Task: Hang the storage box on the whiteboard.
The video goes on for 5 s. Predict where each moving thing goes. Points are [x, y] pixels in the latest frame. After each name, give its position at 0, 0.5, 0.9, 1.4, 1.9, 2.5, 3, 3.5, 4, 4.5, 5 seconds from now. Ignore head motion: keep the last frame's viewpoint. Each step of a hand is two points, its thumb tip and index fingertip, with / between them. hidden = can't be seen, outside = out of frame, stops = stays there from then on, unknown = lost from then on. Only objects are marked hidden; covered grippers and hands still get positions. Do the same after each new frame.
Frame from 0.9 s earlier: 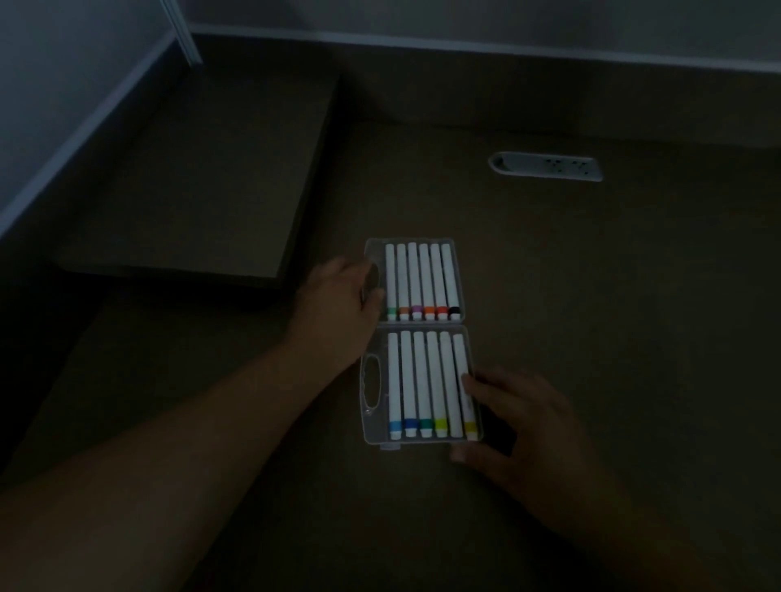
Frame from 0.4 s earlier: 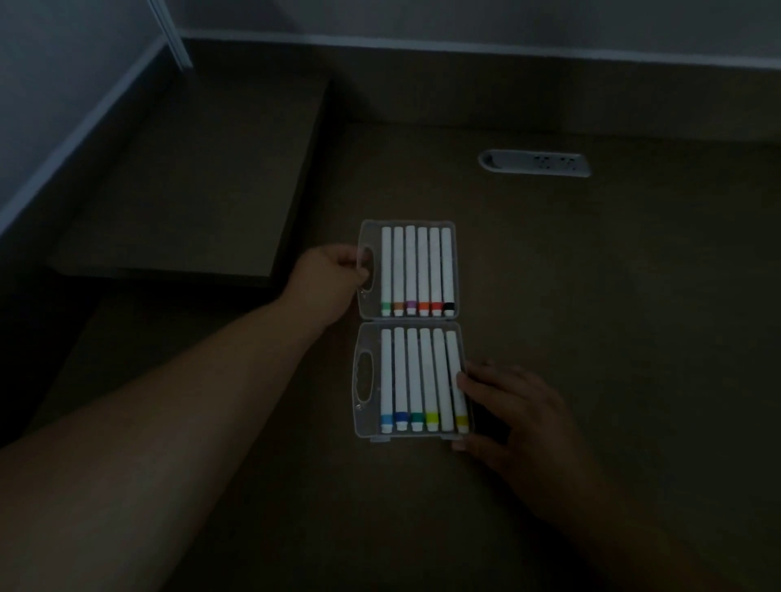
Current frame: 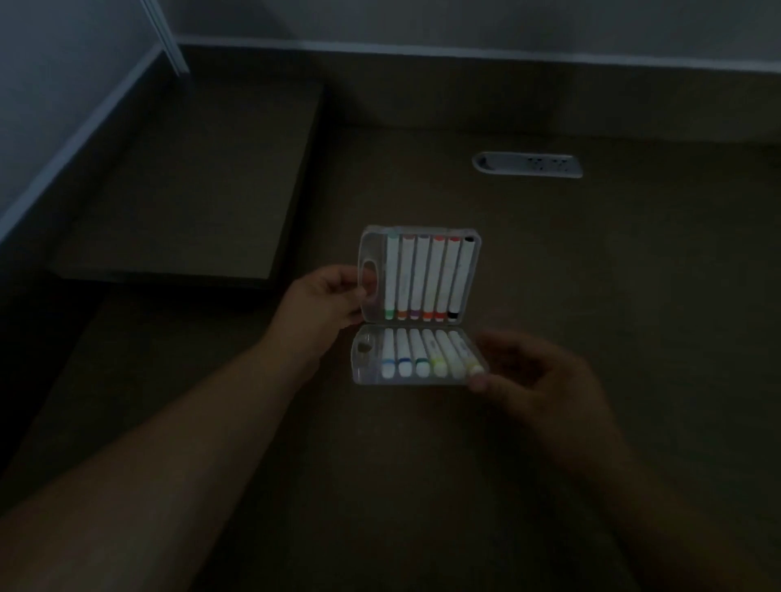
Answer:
clear plastic marker case: [419, 312] [425, 314] [426, 315] [431, 321] [434, 323] [433, 325] [443, 314] [453, 344] [620, 363] hidden hidden
left hand: [364, 292]/[377, 278] [352, 278]/[380, 293] [404, 301]/[402, 283] [405, 313]/[401, 288] [393, 291]/[401, 285] [396, 291]/[401, 284] [420, 362]/[399, 312] [415, 323]/[416, 315] [517, 279]/[548, 315] unknown
right hand: [468, 387]/[473, 326] [484, 310]/[475, 273] [488, 302]/[463, 292] [498, 303]/[475, 287] [482, 299]/[466, 296] [474, 305]/[456, 308] [512, 285]/[488, 287] [516, 341]/[485, 336] [723, 320]/[639, 341] unknown

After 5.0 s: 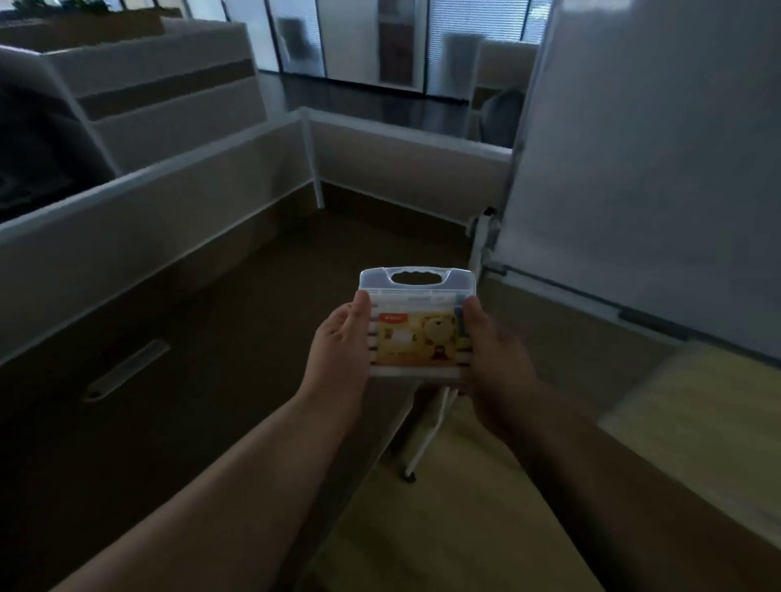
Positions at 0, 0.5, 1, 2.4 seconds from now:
clear plastic marker case: [417, 325] [536, 369] [605, 321] [583, 271]
left hand: [368, 291]/[388, 307] [494, 327]/[510, 343] [564, 306]/[570, 303] [551, 258]/[555, 251]
right hand: [469, 297]/[438, 317] [600, 356]/[559, 358] [660, 314]/[624, 321] [621, 279]/[614, 276]

